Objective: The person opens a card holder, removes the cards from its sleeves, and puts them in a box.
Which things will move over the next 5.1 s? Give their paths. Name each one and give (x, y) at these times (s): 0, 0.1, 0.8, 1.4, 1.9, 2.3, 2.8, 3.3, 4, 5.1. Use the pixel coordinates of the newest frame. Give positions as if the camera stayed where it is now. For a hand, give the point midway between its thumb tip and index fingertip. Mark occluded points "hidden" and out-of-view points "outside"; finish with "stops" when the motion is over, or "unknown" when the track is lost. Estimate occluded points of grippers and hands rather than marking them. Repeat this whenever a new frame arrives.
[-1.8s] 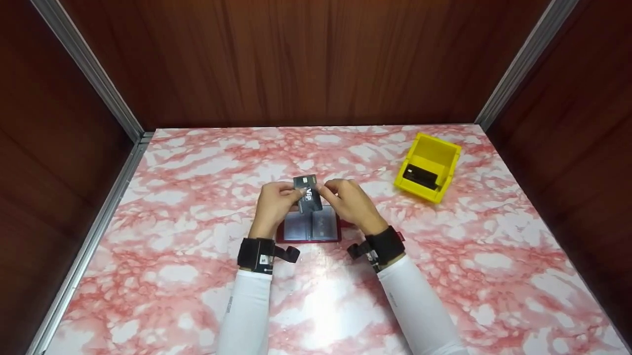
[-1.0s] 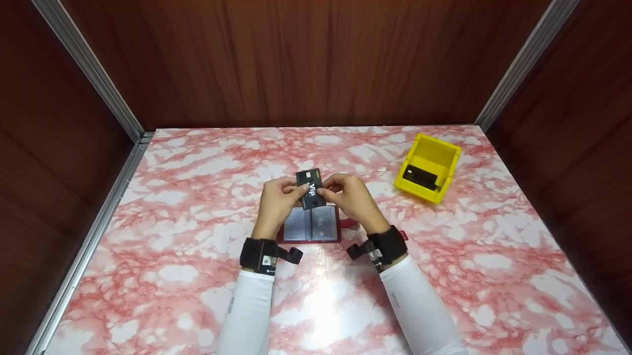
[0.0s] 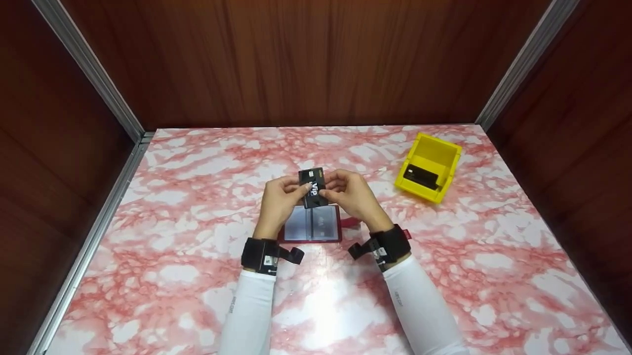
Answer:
black VIP card: (313, 187) (313, 188) (342, 170) (424, 161) (423, 172) (418, 176) (417, 175) (415, 175) (414, 175) (420, 180)
left hand: (314, 180) (314, 180) (313, 186) (312, 196) (312, 196) (312, 197) (312, 197) (312, 197) (312, 196) (310, 201)
right hand: (326, 185) (327, 184) (357, 167) (436, 158) (439, 168) (432, 172) (429, 174) (429, 173) (423, 176) (373, 193)

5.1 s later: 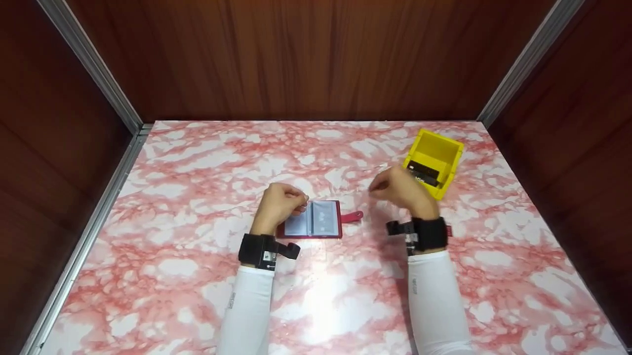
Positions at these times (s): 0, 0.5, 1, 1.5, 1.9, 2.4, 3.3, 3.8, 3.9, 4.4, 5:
left hand: (311, 196) (302, 212) (302, 215) (301, 214) (299, 209) (294, 203) (291, 201) (307, 205) (309, 207) (309, 213) (311, 213)
right hand: (374, 189) (340, 214) (338, 215) (336, 214) (324, 210) (305, 214) (303, 219) (336, 207) (337, 211) stops

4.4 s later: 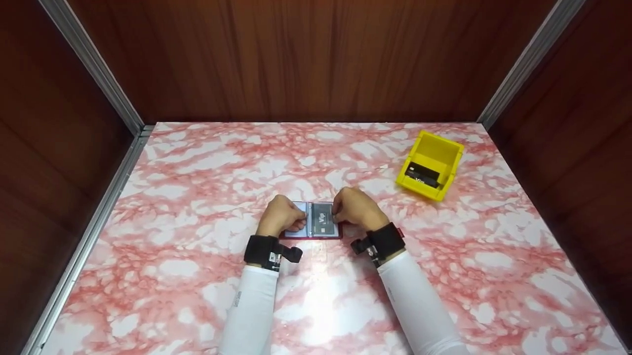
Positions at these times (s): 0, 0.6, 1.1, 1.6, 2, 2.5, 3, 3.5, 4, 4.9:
black VIP card: (322, 219) (320, 219) (317, 218) (316, 217) (310, 216) (307, 216) (304, 215) (295, 209) (297, 201) (316, 184)
left hand: (310, 214) (311, 214) (311, 213) (312, 214) (307, 212) (309, 212) (306, 211) (297, 205) (298, 198) (317, 180)
right hand: (339, 216) (337, 216) (333, 217) (331, 216) (331, 217) (332, 216) (330, 216) (330, 216) (330, 206) (329, 182)

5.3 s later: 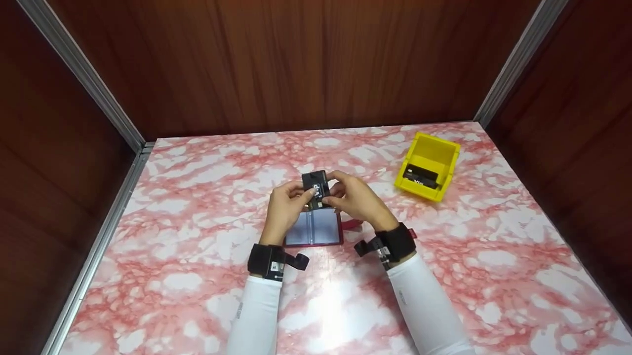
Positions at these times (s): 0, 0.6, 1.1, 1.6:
black VIP card: (316, 189) (398, 159) (436, 161) (419, 174)
left hand: (319, 186) (308, 205) stops
right hand: (328, 188) (412, 159) (452, 161) (437, 168)

